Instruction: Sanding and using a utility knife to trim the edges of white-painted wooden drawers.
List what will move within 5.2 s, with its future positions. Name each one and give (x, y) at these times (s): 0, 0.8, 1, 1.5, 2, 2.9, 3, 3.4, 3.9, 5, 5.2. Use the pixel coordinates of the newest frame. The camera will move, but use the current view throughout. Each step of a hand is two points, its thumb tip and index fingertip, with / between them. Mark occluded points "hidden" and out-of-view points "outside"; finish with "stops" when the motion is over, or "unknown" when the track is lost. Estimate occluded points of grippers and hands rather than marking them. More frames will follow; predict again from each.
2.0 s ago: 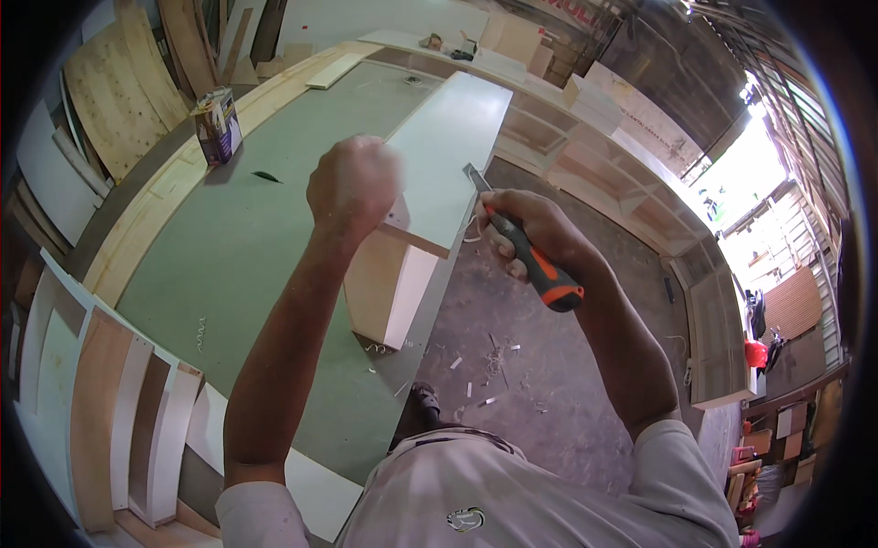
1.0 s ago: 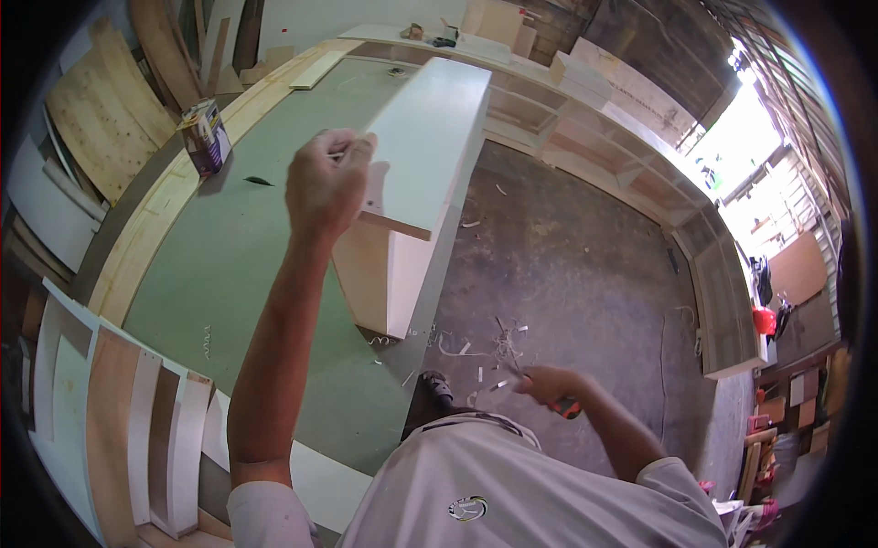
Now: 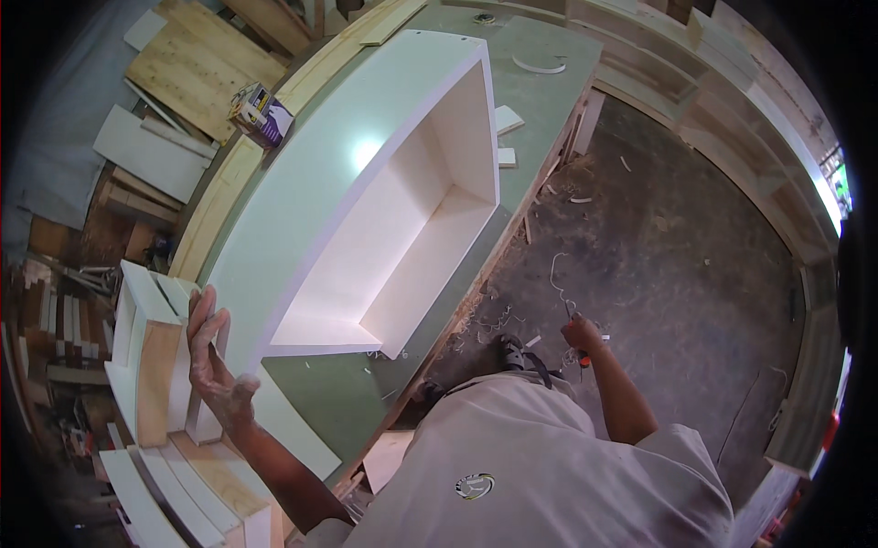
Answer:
orange and black utility knife: (578, 336) (595, 342) (589, 343) (567, 320) (487, 375) (393, 466) (355, 467) (308, 379) (290, 387) (303, 375) (292, 361)
long thin white edge trimming: hidden hidden hidden hidden (361, 371) (332, 404) stops
left hand: (263, 381)/(221, 308) (435, 321)/(402, 300) (425, 356)/(391, 331) (362, 362)/(344, 356) (378, 381)/(357, 360) (311, 385)/(288, 370) (292, 378)/(274, 356) (196, 306)/(220, 260) (231, 265)/(257, 211) (233, 272)/(257, 213) (228, 281)/(251, 218)
right hand: (566, 327)/(571, 322) (582, 355)/(584, 356) (583, 352)/(583, 348) (550, 317)/(552, 311) (482, 388)/(486, 367) (378, 472)/(396, 451) (338, 468)/(351, 444) (311, 399)/(330, 383) (294, 413)/(300, 375) (306, 396)/(309, 365) (300, 386)/(304, 353)

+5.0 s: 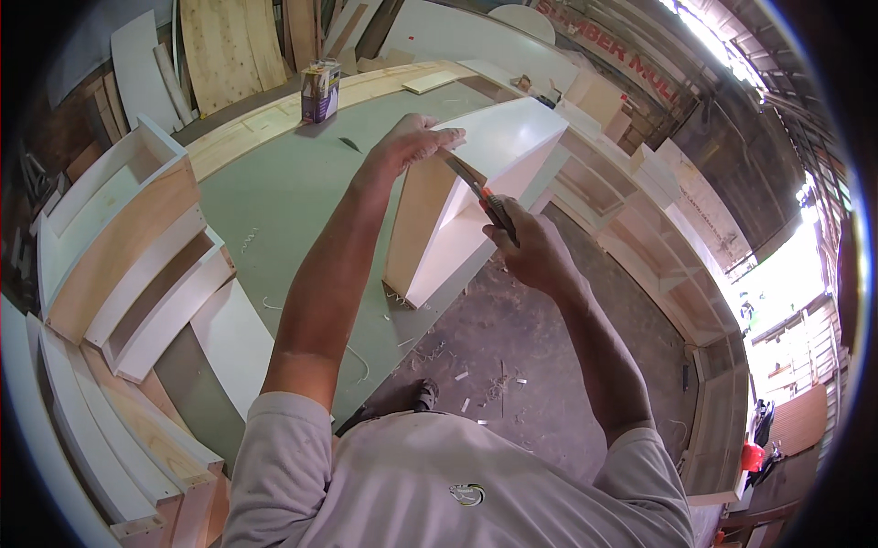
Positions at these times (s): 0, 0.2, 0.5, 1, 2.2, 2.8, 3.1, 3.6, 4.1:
orange and black utility knife: (494, 208) (482, 200) (477, 201) (495, 229) (450, 203) (432, 213) (428, 215) (427, 231) (430, 232)
left hand: (467, 129)/(436, 123) (466, 130)/(433, 121) (467, 131)/(434, 123) (460, 127)/(444, 125) (481, 130)/(435, 110) (463, 119)/(421, 104) (463, 120)/(422, 108) (460, 116)/(422, 111) (462, 116)/(427, 115)
right hand: (488, 225)/(496, 205) (480, 219)/(489, 199) (473, 216)/(481, 196) (491, 237)/(490, 226) (442, 204)/(454, 208) (425, 216)/(436, 216) (423, 217)/(433, 218) (420, 234)/(432, 238) (426, 231)/(432, 230)

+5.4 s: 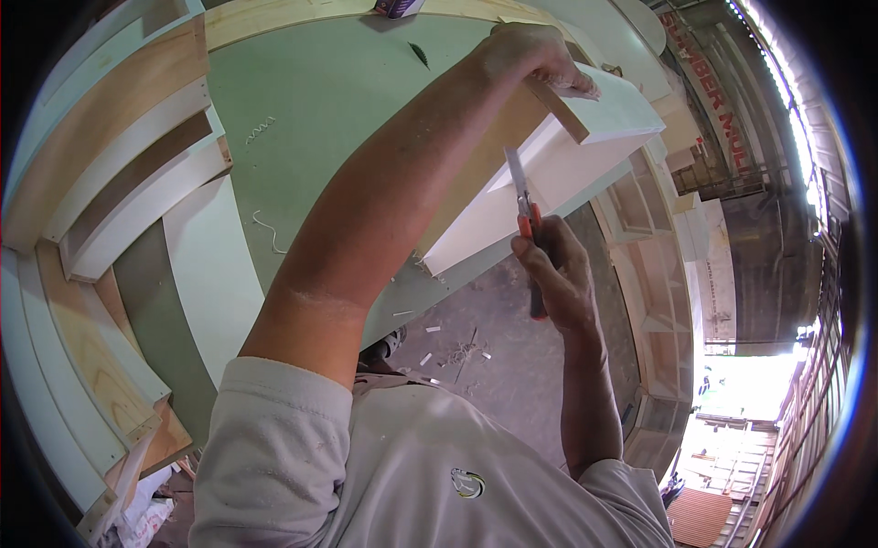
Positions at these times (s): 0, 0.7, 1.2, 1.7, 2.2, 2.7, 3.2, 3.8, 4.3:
orange and black utility knife: (530, 230) (518, 214) (494, 223) (473, 224) (475, 238) (451, 245) (445, 252) (435, 262) (433, 270)
left hand: (606, 96)/(550, 70) (590, 98)/(550, 70) (599, 94)/(546, 71) (584, 83)/(527, 62) (580, 84)/(534, 58) (528, 29)/(515, 48) (543, 46)/(509, 53) (549, 44)/(521, 52) (550, 45)/(529, 58)
right hand: (518, 237)/(524, 237) (512, 223)/(526, 218) (496, 229)/(510, 223) (469, 230)/(482, 225) (464, 244)/(477, 237) (442, 253)/(455, 245) (439, 258)/(450, 250) (433, 270)/(444, 263) (435, 276)/(443, 272)

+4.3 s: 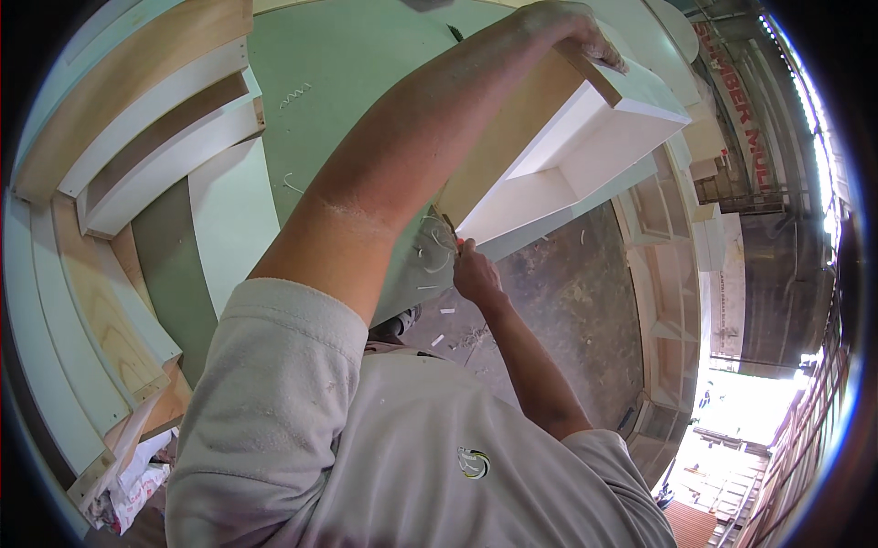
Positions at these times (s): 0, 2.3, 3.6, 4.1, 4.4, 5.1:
orange and black utility knife: (461, 248) (516, 411) (609, 180) (607, 168) stops
small white sanding block: hidden hidden (645, 162) (645, 162) (629, 153) (739, 187)
right hand: (462, 254)/(471, 251) (509, 404)/(502, 409) (598, 180)/(601, 183) (560, 166)/(563, 148) (544, 170)/(545, 146) (713, 170)/(711, 151)

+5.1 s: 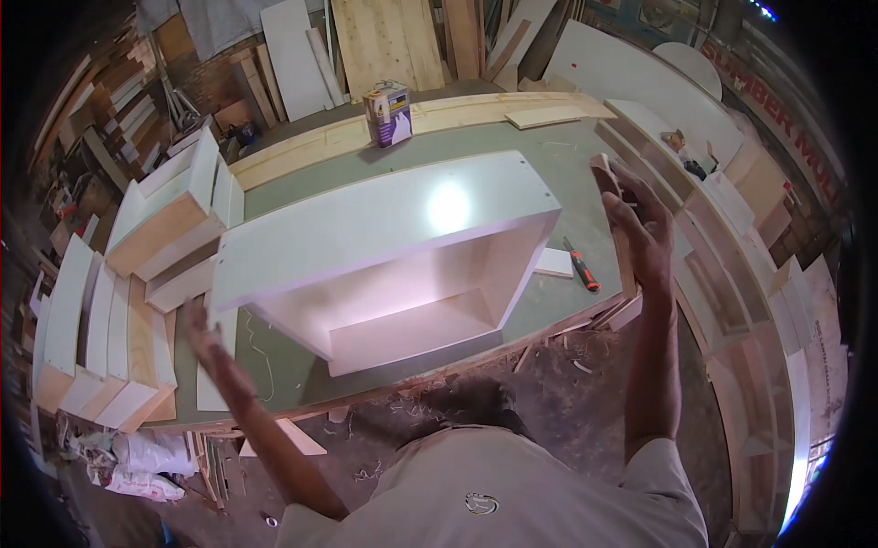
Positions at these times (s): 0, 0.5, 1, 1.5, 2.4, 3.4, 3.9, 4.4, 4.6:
small white sanding block: (606, 178) (190, 393) (351, 283) (176, 317) (104, 357) (503, 251) (331, 343) (532, 231) (405, 263)
left hand: (213, 335)/(187, 297) (285, 267)/(261, 246) (292, 277)/(267, 239) (295, 280)/(267, 245) (302, 270)/(276, 243) (285, 281)/(265, 253) (276, 286)/(262, 259) (283, 286)/(267, 258) (288, 282)/(271, 255)
right hand: (607, 191)/(604, 163) (305, 291)/(278, 268) (417, 227)/(422, 196) (302, 263)/(292, 236) (229, 294)/(211, 271) (504, 214)/(504, 193) (410, 254)/(406, 215) (516, 212)/(514, 188) (464, 216)/(464, 195)

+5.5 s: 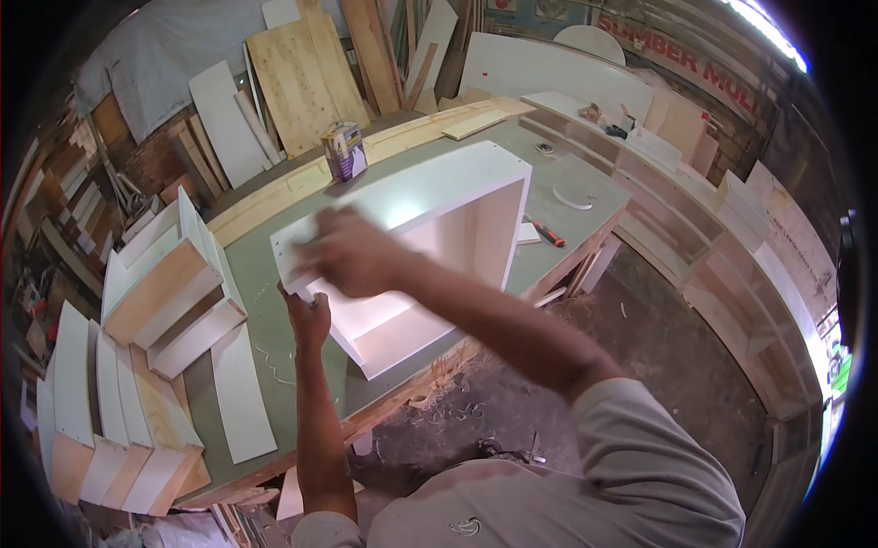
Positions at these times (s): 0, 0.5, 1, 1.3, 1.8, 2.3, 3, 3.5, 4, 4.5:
small white sanding block: (310, 258) (509, 157) (508, 160) (329, 248) (350, 246) (326, 238) (352, 225) (309, 266) (271, 279) (617, 189)
left hand: (315, 295)/(294, 272) (309, 297)/(291, 278) (305, 300)/(289, 283) (313, 294)/(294, 273) (317, 293)/(284, 258) (321, 289)/(288, 255) (331, 285)/(299, 252) (328, 285)/(294, 255) (319, 290)/(296, 271) (304, 310)/(264, 294)
right hand: (315, 268)/(301, 256) (500, 164)/(495, 154) (497, 172)/(491, 159) (340, 254)/(323, 244) (349, 260)/(329, 241) (325, 254)/(305, 230) (345, 229)/(336, 215) (311, 282)/(301, 270) (295, 282)/(283, 281) (614, 192)/(614, 178)

